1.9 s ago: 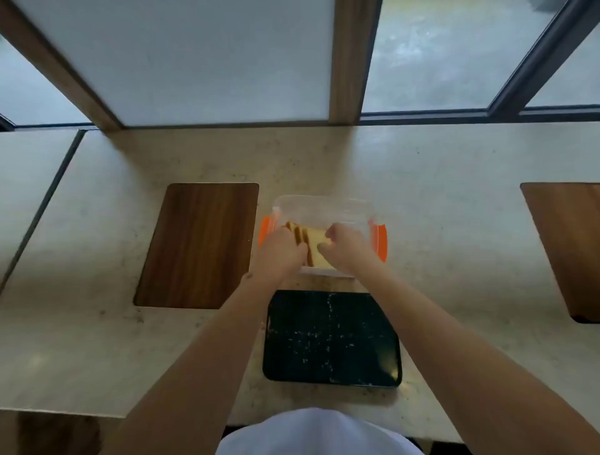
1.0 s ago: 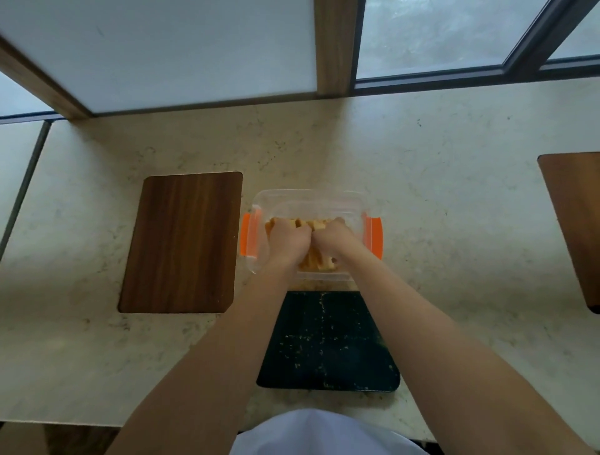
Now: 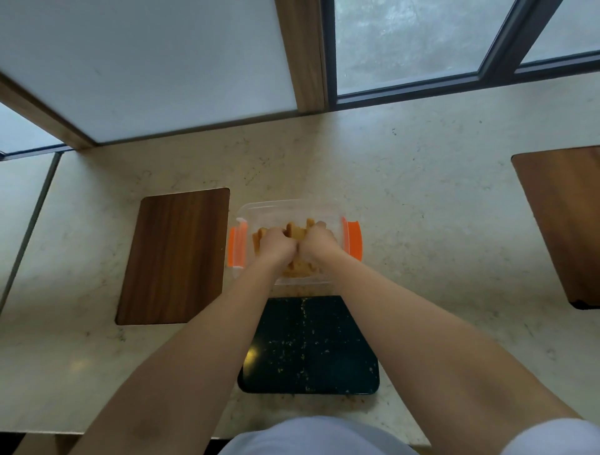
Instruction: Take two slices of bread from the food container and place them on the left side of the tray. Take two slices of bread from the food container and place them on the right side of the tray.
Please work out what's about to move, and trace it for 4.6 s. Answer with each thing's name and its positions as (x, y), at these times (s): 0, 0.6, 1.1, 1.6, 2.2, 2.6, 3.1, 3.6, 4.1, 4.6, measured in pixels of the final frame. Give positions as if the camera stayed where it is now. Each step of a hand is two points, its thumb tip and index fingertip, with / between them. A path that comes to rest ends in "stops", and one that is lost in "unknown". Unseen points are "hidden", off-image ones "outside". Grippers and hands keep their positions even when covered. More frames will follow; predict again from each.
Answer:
pale bread slice: (307, 248) (295, 308) (259, 321) (262, 339) (259, 329) (250, 329) (248, 335) stops
pale bread slice: (290, 250) (242, 309) (218, 371) (211, 371) (217, 365) (225, 366) (266, 361) (260, 376) (254, 385) (257, 381)
left hand: (292, 243)/(296, 244) (236, 301)/(231, 280) (211, 362)/(206, 340) (204, 361)/(202, 342) (214, 355)/(212, 337) (220, 359)/(217, 341) (250, 359)/(248, 345) (247, 374)/(241, 379) (244, 375)/(226, 389) (261, 236)/(266, 244)
right hand: (308, 245)/(322, 226) (304, 302)/(301, 286) (280, 320)/(275, 313) (263, 323)/(273, 298) (280, 343)/(281, 306) (272, 339)/(277, 305) (292, 356)/(296, 347) (288, 364)/(290, 351) (277, 368)/(289, 345) (275, 250)/(276, 254)

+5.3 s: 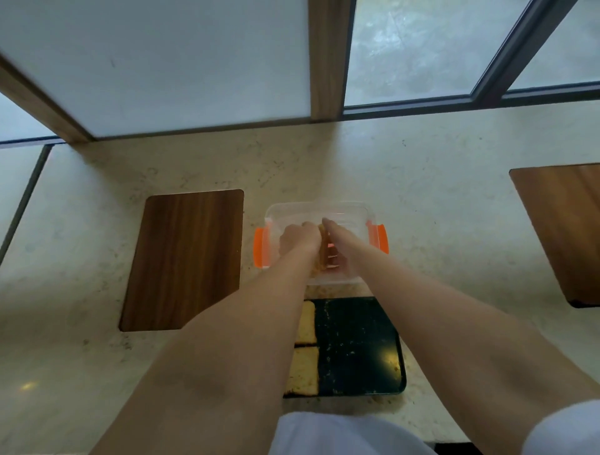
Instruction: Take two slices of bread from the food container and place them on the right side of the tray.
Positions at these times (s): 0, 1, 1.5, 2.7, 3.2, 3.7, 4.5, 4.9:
pale bread slice: (322, 248) (360, 315) (378, 343) (368, 316) (370, 312) stops
browned bread heel slice: (315, 251) (340, 309) (335, 345) (327, 336) (329, 337) (337, 344) (365, 343) (377, 351)
left hand: (304, 224)/(308, 237) (351, 318)/(330, 295) (345, 353)/(326, 331) (337, 341)/(311, 317) (338, 341)/(311, 318) (353, 355)/(330, 319) (356, 352)/(347, 333) (375, 352)/(377, 309)
right hand: (318, 222)/(313, 243) (355, 304)/(351, 300) (373, 334)/(375, 335) (373, 339)/(375, 306) (388, 326)/(375, 298) (343, 336)/(336, 338) (383, 352)/(385, 342) (376, 348)/(372, 337)

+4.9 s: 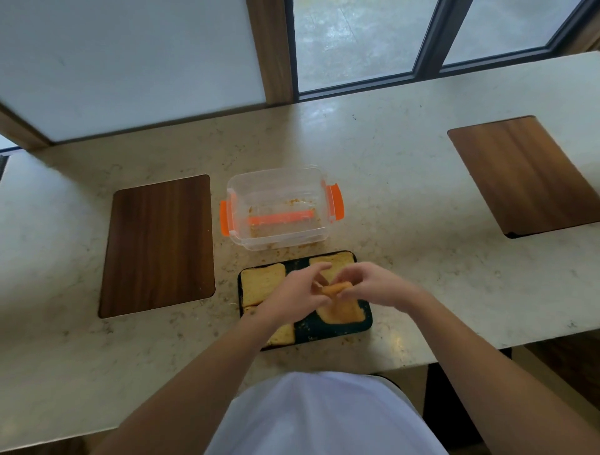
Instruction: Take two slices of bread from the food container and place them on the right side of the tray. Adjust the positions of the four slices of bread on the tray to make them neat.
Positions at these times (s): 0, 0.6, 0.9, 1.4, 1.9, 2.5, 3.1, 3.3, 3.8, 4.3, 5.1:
pale bread slice: (263, 284) (263, 284) (263, 284) (263, 284) (263, 284) (268, 286) (265, 287) (276, 282) (273, 285) (273, 285) (278, 283)
left hand: (333, 298)/(332, 263) (324, 300)/(320, 293) (321, 304)/(311, 292) (329, 303)/(322, 292) (325, 298)/(319, 289) (260, 298)/(255, 296) (259, 298)/(252, 287) (269, 293)/(256, 279) (255, 317)/(248, 309) (263, 322)/(255, 314) (274, 294)/(259, 281)
right hand: (333, 294)/(330, 287) (353, 294)/(355, 288) (352, 302)/(354, 286) (354, 305)/(352, 296) (355, 300)/(358, 297) (286, 294)/(291, 284) (279, 296)/(288, 283) (287, 291)/(298, 280) (286, 318)/(295, 304) (287, 324)/(295, 314) (290, 296)/(303, 282)

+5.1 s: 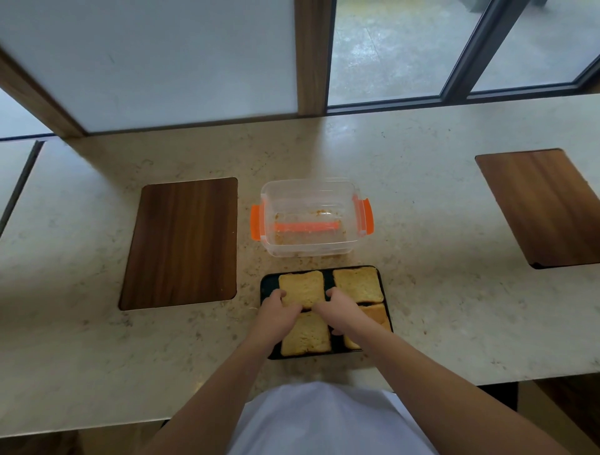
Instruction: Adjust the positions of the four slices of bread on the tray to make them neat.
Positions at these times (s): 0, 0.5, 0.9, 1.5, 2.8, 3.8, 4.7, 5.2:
pale bread slice: (302, 290) (301, 288) (295, 288) (287, 290) stops
pale bread slice: (358, 285) (358, 285) (358, 285) (358, 285) (357, 281) (340, 285) stops
browned bread heel slice: (366, 325) (366, 325) (366, 325) (366, 325) (366, 325) (366, 325) (360, 325) (345, 326)
left hand: (298, 300)/(282, 286) (300, 299)/(284, 285) (295, 300)/(278, 288) (286, 300)/(271, 288) (355, 285)/(336, 269) (340, 301)/(326, 281) (359, 322)/(344, 309) (336, 310)/(328, 309)
right hand: (314, 304)/(325, 291) (311, 304)/(320, 295) (305, 303)/(316, 293) (299, 304)/(307, 295) (365, 284)/(374, 274) (363, 293)/(373, 278) (368, 315)/(375, 304) (351, 315)/(358, 304)

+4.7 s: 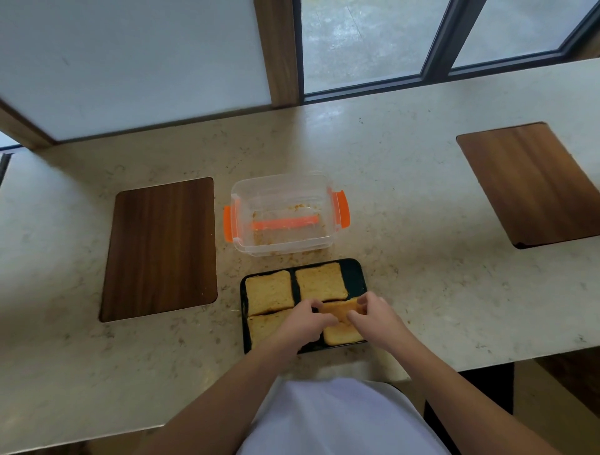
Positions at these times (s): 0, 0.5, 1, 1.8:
browned bread heel slice: (342, 321) (327, 323) stops
left hand: (338, 319)/(325, 305) (316, 307)/(308, 307) (315, 295)/(301, 284) (319, 292)/(305, 283)
right hand: (349, 310)/(357, 298) (333, 311)/(340, 298) (333, 295)/(344, 281) (331, 296)/(342, 278)

